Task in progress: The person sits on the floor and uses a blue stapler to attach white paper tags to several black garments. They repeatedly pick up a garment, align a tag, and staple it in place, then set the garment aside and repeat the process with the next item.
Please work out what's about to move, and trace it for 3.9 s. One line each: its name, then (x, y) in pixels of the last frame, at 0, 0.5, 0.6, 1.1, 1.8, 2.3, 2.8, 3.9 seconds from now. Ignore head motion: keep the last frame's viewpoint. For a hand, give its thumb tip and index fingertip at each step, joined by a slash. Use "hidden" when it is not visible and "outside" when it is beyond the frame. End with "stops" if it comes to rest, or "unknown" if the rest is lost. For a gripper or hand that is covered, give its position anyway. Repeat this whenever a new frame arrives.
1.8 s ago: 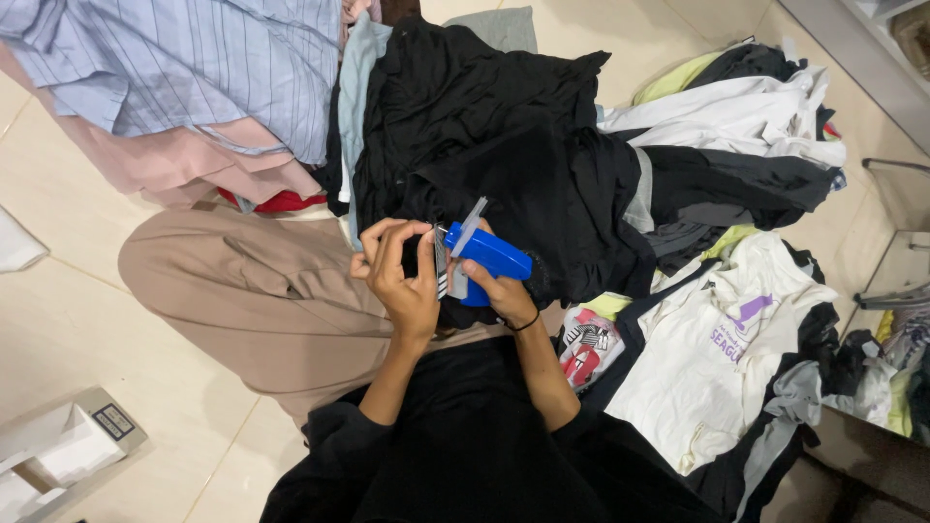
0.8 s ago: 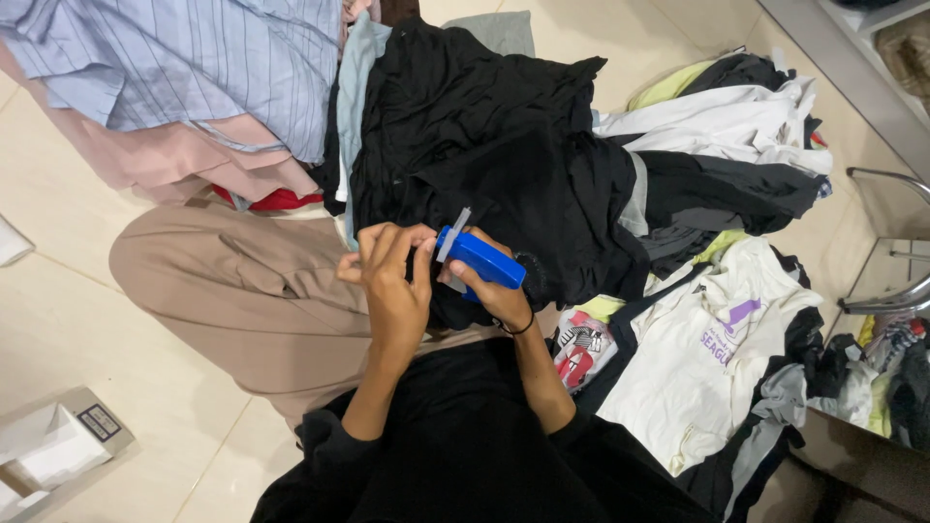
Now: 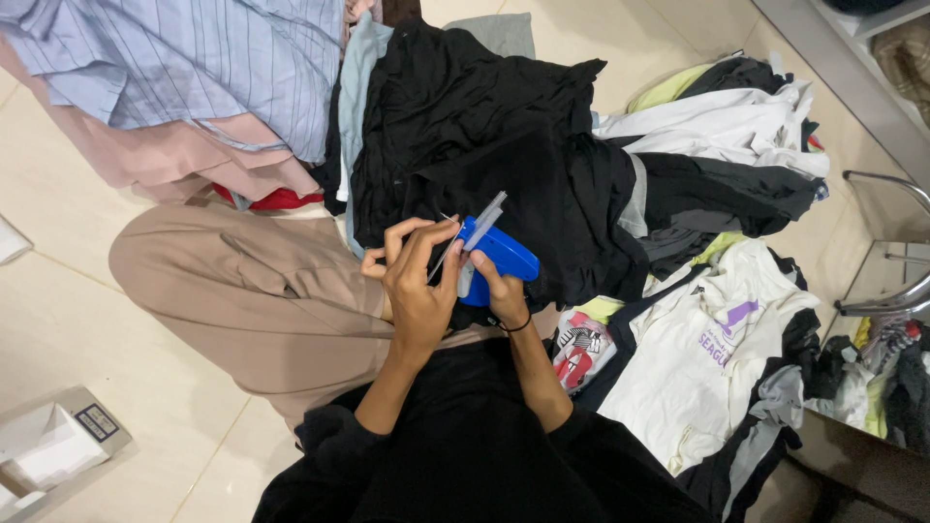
blue tagging gun: (494, 256) (496, 258) (498, 257) (505, 255) (528, 256) (511, 182) (428, 178) (586, 156)
black shirt with white, pink and blue print: (511, 215) (512, 216) (513, 216) (511, 216) (499, 220) (491, 240) (490, 240) (485, 247)
paper tag with striped black front and white back: (440, 259) (441, 256) (442, 255) (442, 240) (411, 230) (403, 232) (412, 233) (419, 212)
left hand: (460, 238)/(462, 231) (459, 235)/(463, 232) (459, 235)/(462, 230) (457, 226)/(450, 222) (420, 217)/(417, 213) (398, 218)/(396, 211) (385, 218)/(400, 192) (429, 245)/(365, 192)
right hand: (470, 256)/(473, 245) (469, 248)/(461, 287) (468, 244)/(462, 291) (461, 260)/(456, 254) (492, 253)/(480, 269) (494, 191)/(494, 184) (444, 198)/(432, 171) (538, 155)/(557, 158)

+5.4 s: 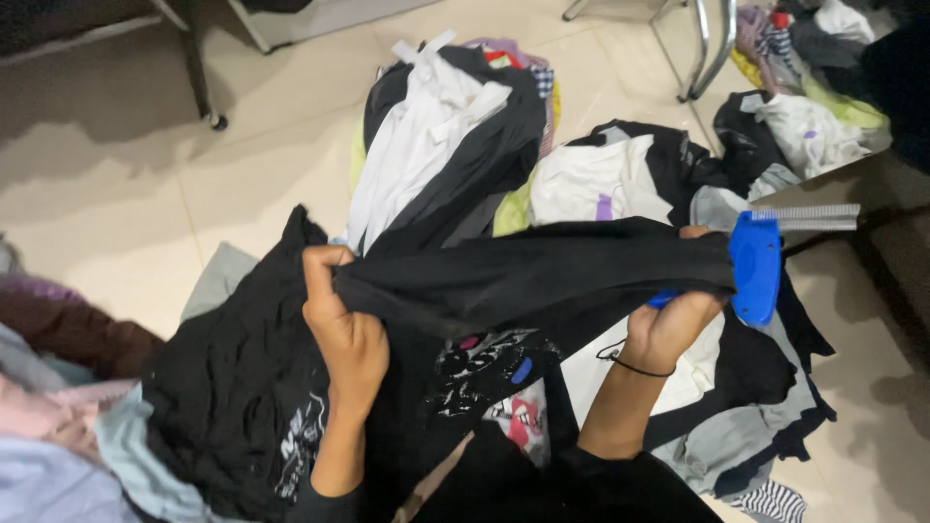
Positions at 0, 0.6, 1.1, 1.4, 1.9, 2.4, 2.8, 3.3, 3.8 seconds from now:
blue tagging gun: (753, 267) (636, 121) (537, 56) (495, 92) (472, 91) (472, 108) (469, 144) (467, 240) (483, 334)
black shirt with white, pink and blue print: (487, 334) (460, 188) (454, 170) (452, 188) (453, 191) (455, 202) (452, 214) (447, 208) (430, 225)
left hand: (340, 263)/(354, 276) (369, 46)/(381, 44) (427, 24)/(382, 18) (433, 108)/(420, 85) (442, 109)/(438, 78) (449, 144)/(446, 113) (455, 191)/(435, 172) (435, 282)/(423, 246) (397, 345)/(359, 313)
right hand: (678, 228)/(686, 227) (618, 85)/(626, 102) (517, 42)/(532, 43) (495, 88)/(503, 84) (484, 109)/(483, 89) (475, 130)/(486, 99) (476, 165)/(479, 131) (469, 262)/(470, 229) (468, 326)/(472, 314)

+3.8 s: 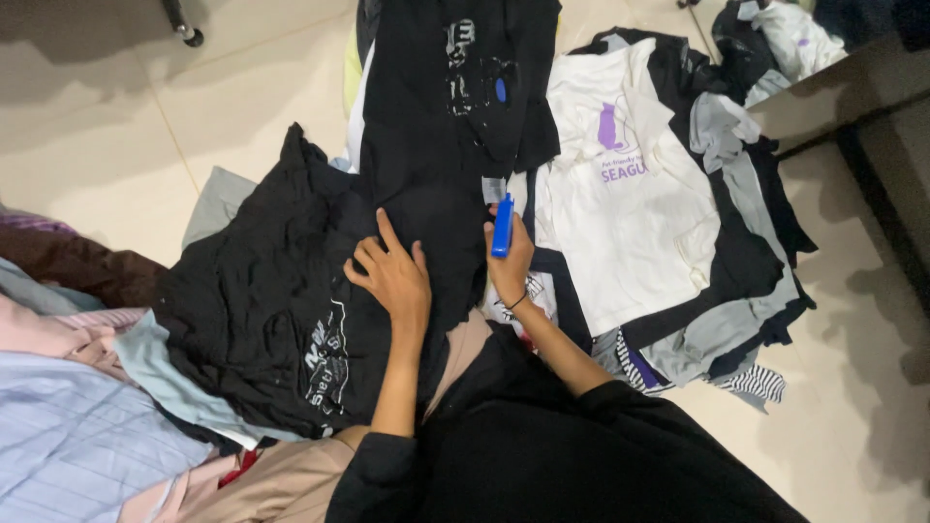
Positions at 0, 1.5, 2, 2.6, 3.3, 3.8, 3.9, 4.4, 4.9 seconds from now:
blue tagging gun: (503, 228) (571, 299) (570, 304) (561, 298) (491, 298) (378, 323) (360, 321) (328, 329) (343, 301)
black shirt with white, pink and blue print: (443, 123) (454, 170) stops
black shirt with white lettering: (276, 305) (276, 305) (276, 305) (276, 305) (276, 305) (276, 305) (276, 305) (305, 294) (284, 312)
paper tag with striped black front and white back: hidden (530, 287) (531, 283) (523, 286) (459, 314) (352, 347) (333, 348) (303, 354) (308, 313)
left hand: (416, 248)/(379, 213) (529, 303)/(520, 281) (527, 300)/(524, 289) (521, 275)/(515, 274) (451, 297)/(449, 291) (335, 338)/(328, 334) (312, 345)/(304, 341) (299, 354)/(267, 356) (302, 359)/(309, 358)
right hand: (488, 221)/(491, 210) (552, 292)/(547, 305) (556, 298)/(554, 300) (539, 300)/(532, 297) (468, 300)/(467, 290) (344, 342)/(343, 314) (337, 344)/(338, 320) (300, 348)/(301, 324) (312, 325)/(320, 298)

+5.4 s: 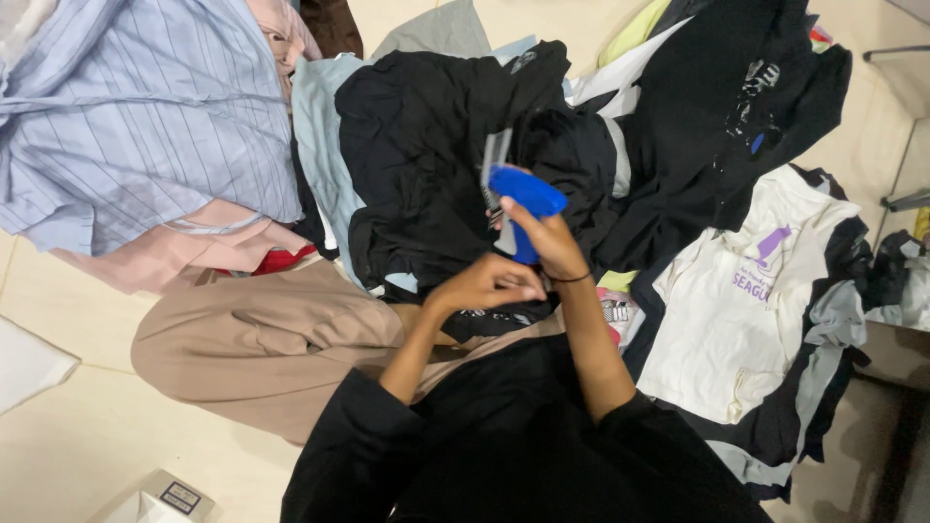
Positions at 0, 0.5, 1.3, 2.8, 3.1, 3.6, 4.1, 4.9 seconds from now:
blue tagging gun: (525, 196) (507, 205) (491, 208) (494, 219) (498, 215) (501, 211) stops
black shirt with white lettering: (458, 189) (473, 196) (467, 204) (465, 207) (466, 209) (467, 212) (463, 208) (474, 212)
paper tag with striped black front and white back: (491, 200) (476, 208) (460, 217) (465, 235) (468, 231) (472, 227) stops
left hand: (538, 294)/(543, 294) (416, 179)/(394, 157) (395, 199)/(382, 191) (413, 208)/(407, 167) (400, 205)/(359, 153) (382, 202)/(364, 145) (353, 192)/(308, 147) (429, 220)/(441, 166)
right hand: (501, 204)/(506, 186) (484, 208)/(494, 201) (461, 205)/(459, 214) (483, 221)/(454, 215) (487, 219)/(455, 201) (493, 214)/(458, 193) (508, 207)/(470, 184) (493, 205)/(466, 202)

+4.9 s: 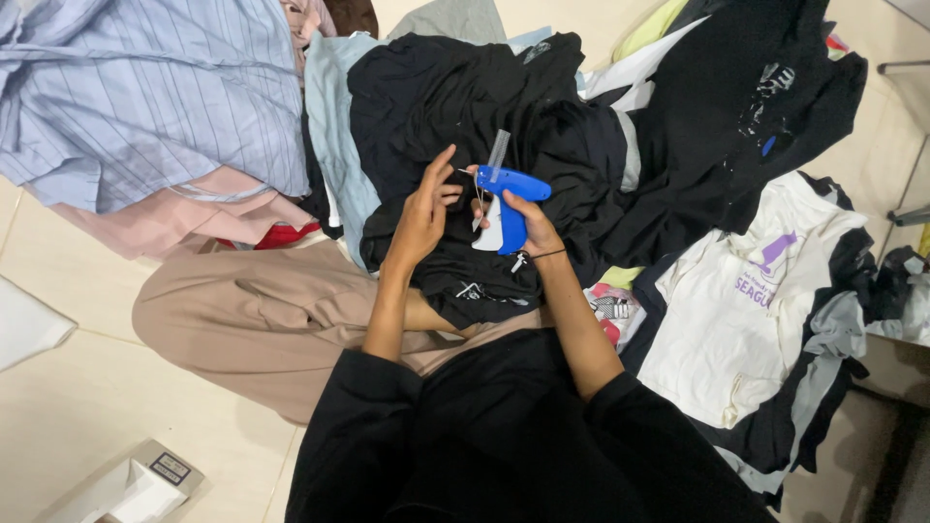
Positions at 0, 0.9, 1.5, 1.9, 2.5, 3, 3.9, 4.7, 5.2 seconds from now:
blue tagging gun: (511, 192) (538, 205) (546, 196) (524, 196) (495, 201) stops
black shirt with white lettering: (480, 196) (490, 188) (489, 193) (482, 197) (491, 190) (493, 187) stops
paper tag with striped black front and white back: (480, 203) (519, 204) (529, 192) (494, 200) (466, 211) (464, 209) (462, 206) (463, 208) (461, 213)
left hand: (435, 199)/(450, 143) (444, 150)/(445, 156) (432, 174)/(431, 186) (414, 176)/(418, 178) (423, 182)/(422, 164) (433, 181)/(429, 168) (438, 181)/(434, 176) (456, 184)/(453, 181) (447, 179)/(445, 173)
right hand: (500, 186)/(473, 183) (547, 207)/(504, 180) (555, 192)/(512, 162) (524, 198)/(482, 172) (478, 201)/(457, 195) (479, 196)/(458, 186) (475, 193)/(459, 191) (479, 196)/(474, 179) (468, 198)/(469, 173)

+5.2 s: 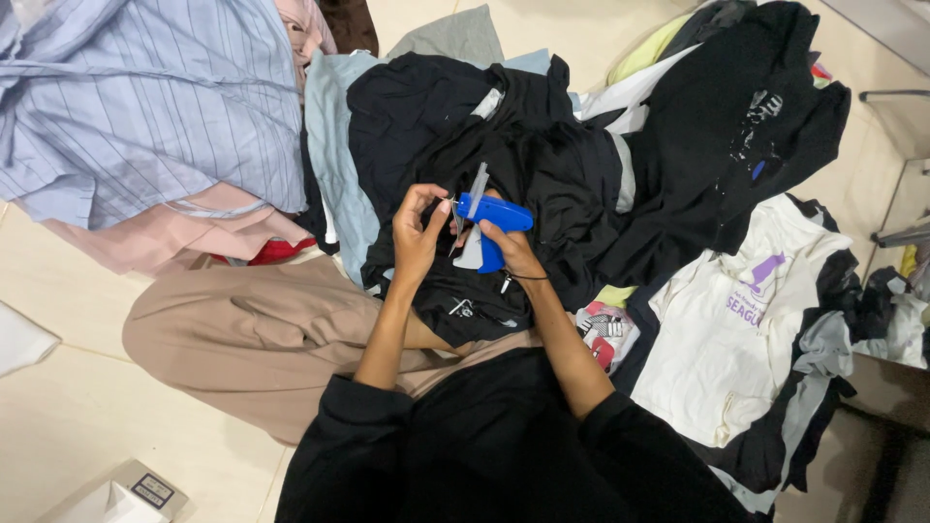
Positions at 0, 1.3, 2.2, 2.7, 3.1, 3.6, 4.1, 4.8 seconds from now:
blue tagging gun: (493, 219) (492, 229) (489, 222) (481, 224) (505, 195) (433, 185) (461, 204) (620, 231)
black shirt with white lettering: (497, 206) (492, 208) (490, 204) (491, 205) (485, 215) (488, 219) (495, 223) (519, 240)
paper tag with striped black front and white back: (459, 234) (444, 237) (445, 224) (425, 212) (398, 193) (401, 215) (422, 226) (518, 210)
left hand: (446, 201)/(445, 195) (454, 218)/(452, 214) (438, 205)/(439, 204) (409, 195)/(411, 197) (379, 186)/(381, 187) (401, 207)/(405, 199) (408, 204)/(416, 208) (485, 256)/(476, 212)
right hand: (466, 220)/(468, 194) (467, 222)/(464, 254) (457, 224)/(451, 228) (451, 234)/(449, 240) (486, 201)/(494, 198) (427, 206)/(422, 182) (444, 233)/(429, 187) (588, 225)/(591, 208)

